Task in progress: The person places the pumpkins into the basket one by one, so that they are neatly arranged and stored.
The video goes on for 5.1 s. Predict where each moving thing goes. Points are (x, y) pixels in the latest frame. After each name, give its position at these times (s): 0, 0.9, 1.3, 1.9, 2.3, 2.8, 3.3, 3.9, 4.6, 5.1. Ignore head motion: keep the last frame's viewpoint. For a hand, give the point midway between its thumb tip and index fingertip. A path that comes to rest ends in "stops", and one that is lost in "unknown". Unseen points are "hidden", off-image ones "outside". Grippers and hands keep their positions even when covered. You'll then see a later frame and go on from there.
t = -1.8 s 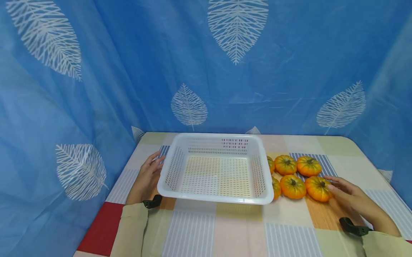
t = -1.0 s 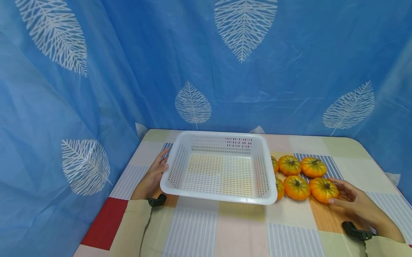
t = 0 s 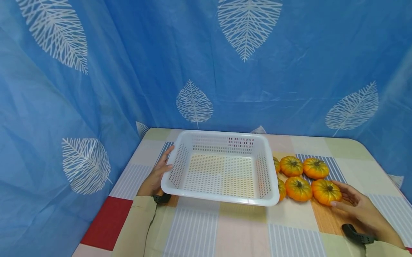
small orange pumpkin: (327, 192) (329, 190) (330, 188) (326, 183) (320, 181) (311, 176) (300, 174) (289, 168) (274, 162) (262, 163)
right hand: (332, 190) (337, 187) (338, 186) (333, 181) (327, 179) (318, 175) (307, 172) (297, 167) (280, 161) (268, 161)

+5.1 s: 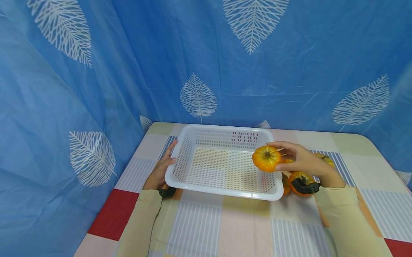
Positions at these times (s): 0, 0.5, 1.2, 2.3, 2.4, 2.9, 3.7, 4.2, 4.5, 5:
small orange pumpkin: (267, 158) (259, 154) (244, 149) (223, 146) (222, 146) (214, 145) (210, 151) (207, 155) (204, 153) (199, 150)
right hand: (273, 157) (264, 153) (248, 146) (228, 144) (227, 143) (219, 144) (214, 150) (212, 152) (209, 150) (207, 148)

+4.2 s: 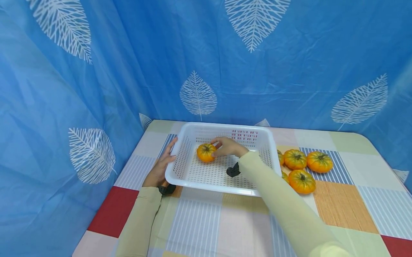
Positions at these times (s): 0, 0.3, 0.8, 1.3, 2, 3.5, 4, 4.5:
small orange pumpkin: (207, 153) (204, 151) (199, 148) stops
right hand: (212, 150) (209, 148) (206, 146) (206, 146) (206, 143) (231, 142) (248, 148) (266, 152)

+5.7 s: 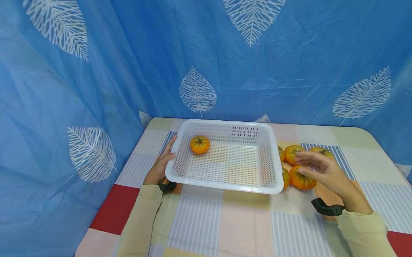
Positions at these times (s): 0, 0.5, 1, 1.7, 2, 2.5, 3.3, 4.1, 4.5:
small orange pumpkin: (303, 178) (303, 178) (303, 178) (303, 177) (303, 177) (305, 177) (307, 171) (299, 163) (291, 161)
right hand: (298, 164) (305, 169) (309, 171) (307, 176) (307, 177) (309, 176) (312, 169) (304, 163) (297, 160)

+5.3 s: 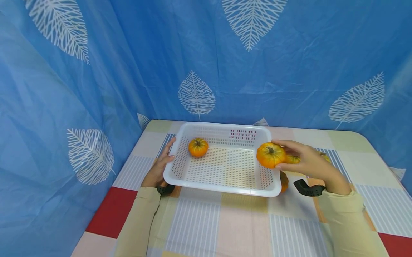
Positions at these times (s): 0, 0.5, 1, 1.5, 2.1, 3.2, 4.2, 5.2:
small orange pumpkin: (271, 155) (262, 150) (251, 146) (241, 143) (233, 141) (220, 142) (217, 149) (218, 149)
right hand: (277, 155) (267, 150) (255, 144) (245, 141) (236, 139) (223, 141) (221, 148) (226, 143)

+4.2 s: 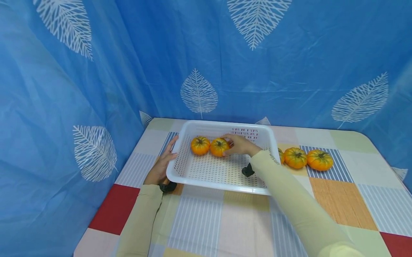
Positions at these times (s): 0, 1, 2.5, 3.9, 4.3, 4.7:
right hand: (223, 146) (229, 142) (247, 138) (282, 154) (287, 157) (289, 164)

